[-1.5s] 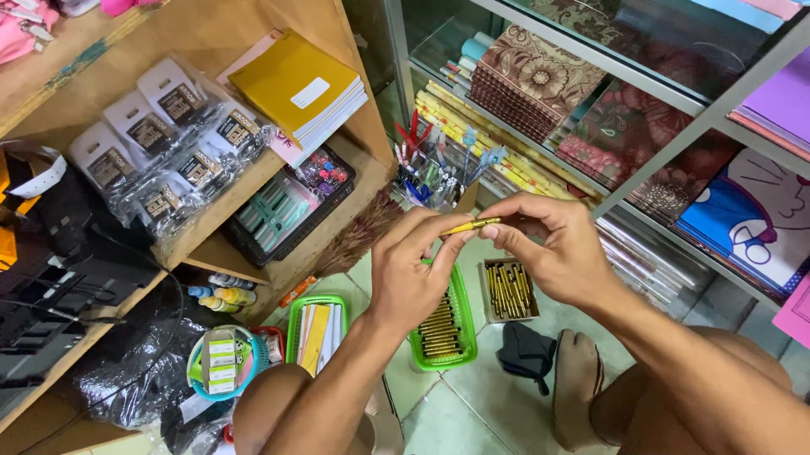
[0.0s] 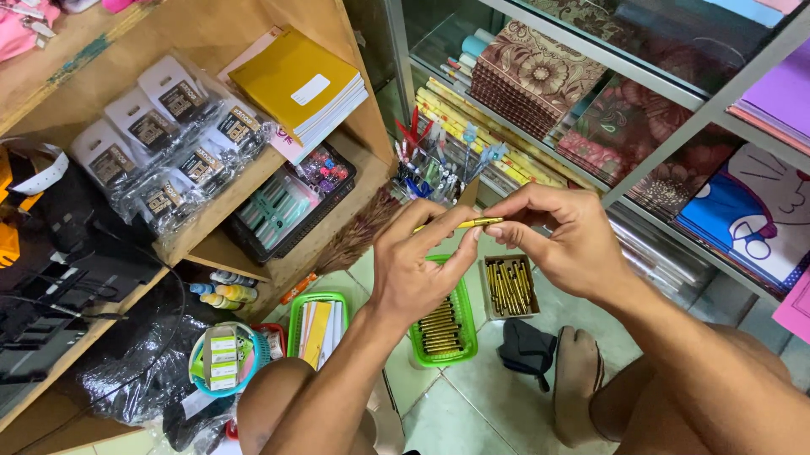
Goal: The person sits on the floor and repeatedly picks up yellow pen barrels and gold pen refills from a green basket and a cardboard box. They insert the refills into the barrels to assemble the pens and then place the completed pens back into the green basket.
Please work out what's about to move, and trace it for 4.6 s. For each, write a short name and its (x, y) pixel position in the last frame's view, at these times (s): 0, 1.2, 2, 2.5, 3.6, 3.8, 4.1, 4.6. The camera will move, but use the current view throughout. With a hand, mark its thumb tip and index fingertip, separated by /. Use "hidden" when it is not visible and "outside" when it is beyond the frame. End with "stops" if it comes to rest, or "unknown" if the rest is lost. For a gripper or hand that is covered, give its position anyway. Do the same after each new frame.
yellow pen with black end: (461, 225) (466, 205) (444, 286) hidden hidden hidden hidden hidden
left hand: (472, 232)/(473, 211) (436, 219)/(438, 203) (395, 321)/(392, 311) (409, 323)/(399, 303) (419, 311)/(411, 290) (420, 314)/(412, 292) (424, 315)/(417, 291) (437, 325)/(435, 301)
right hand: (494, 230)/(489, 215) (508, 203)/(505, 196) (468, 294)/(465, 291) (453, 294)/(449, 281) (508, 296)/(517, 295) (510, 292)/(522, 296) (497, 308)/(506, 307) (495, 312)/(506, 309)

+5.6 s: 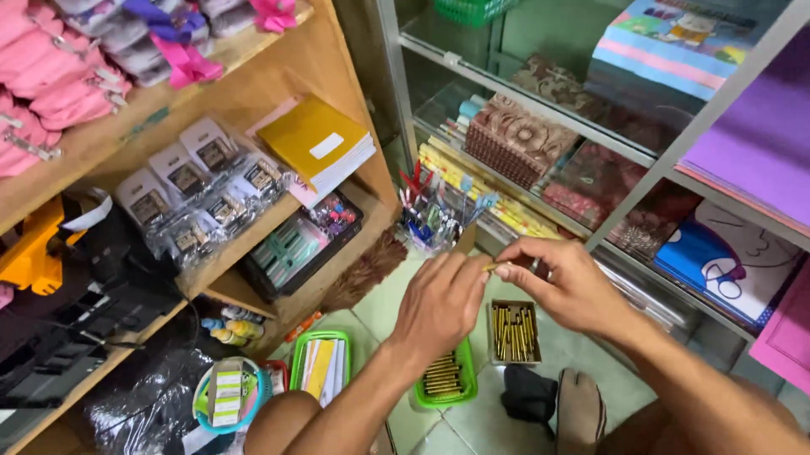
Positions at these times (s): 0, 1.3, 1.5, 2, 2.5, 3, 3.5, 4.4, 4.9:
yellow pen barrel with black end: (485, 268) (467, 263) (464, 264) (453, 247) (450, 256) (452, 260) (441, 257) (458, 260) (456, 266)
left hand: (483, 287)/(484, 271) (463, 273)/(470, 255) (464, 273)/(467, 255) (451, 260)/(457, 238) (441, 252)/(437, 248) (455, 260)/(449, 237) (440, 255)/(454, 239) (455, 257)/(470, 250) (464, 264)/(475, 253)
right hand: (501, 273)/(500, 265) (508, 248)/(504, 239) (504, 255)/(498, 240) (505, 251)/(499, 240) (504, 252)/(499, 240) (503, 249)/(500, 237) (502, 247)/(500, 237) (499, 251)/(497, 240) (495, 258)/(494, 246)

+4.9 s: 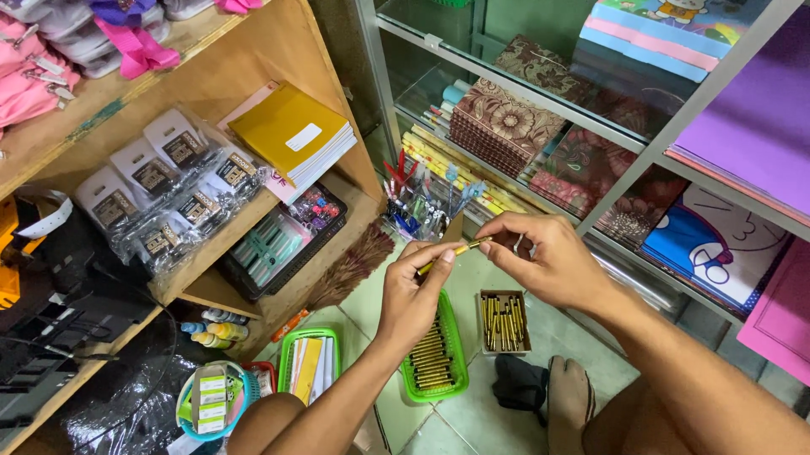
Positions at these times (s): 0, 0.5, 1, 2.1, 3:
yellow pen barrel with black end: (442, 259) (446, 260) (451, 258) (460, 234) (429, 282)
small gold pen piece: (480, 241) (477, 251) (474, 252) (496, 227) (449, 280)
left hand: (451, 256)/(462, 244) (455, 264)/(461, 251) (455, 265)/(458, 246) (407, 235)/(391, 265) (402, 286)/(405, 282)
right hand: (484, 250)/(482, 236) (480, 260)/(476, 247) (478, 260)/(470, 250) (495, 238)/(492, 223) (456, 282)/(458, 279)

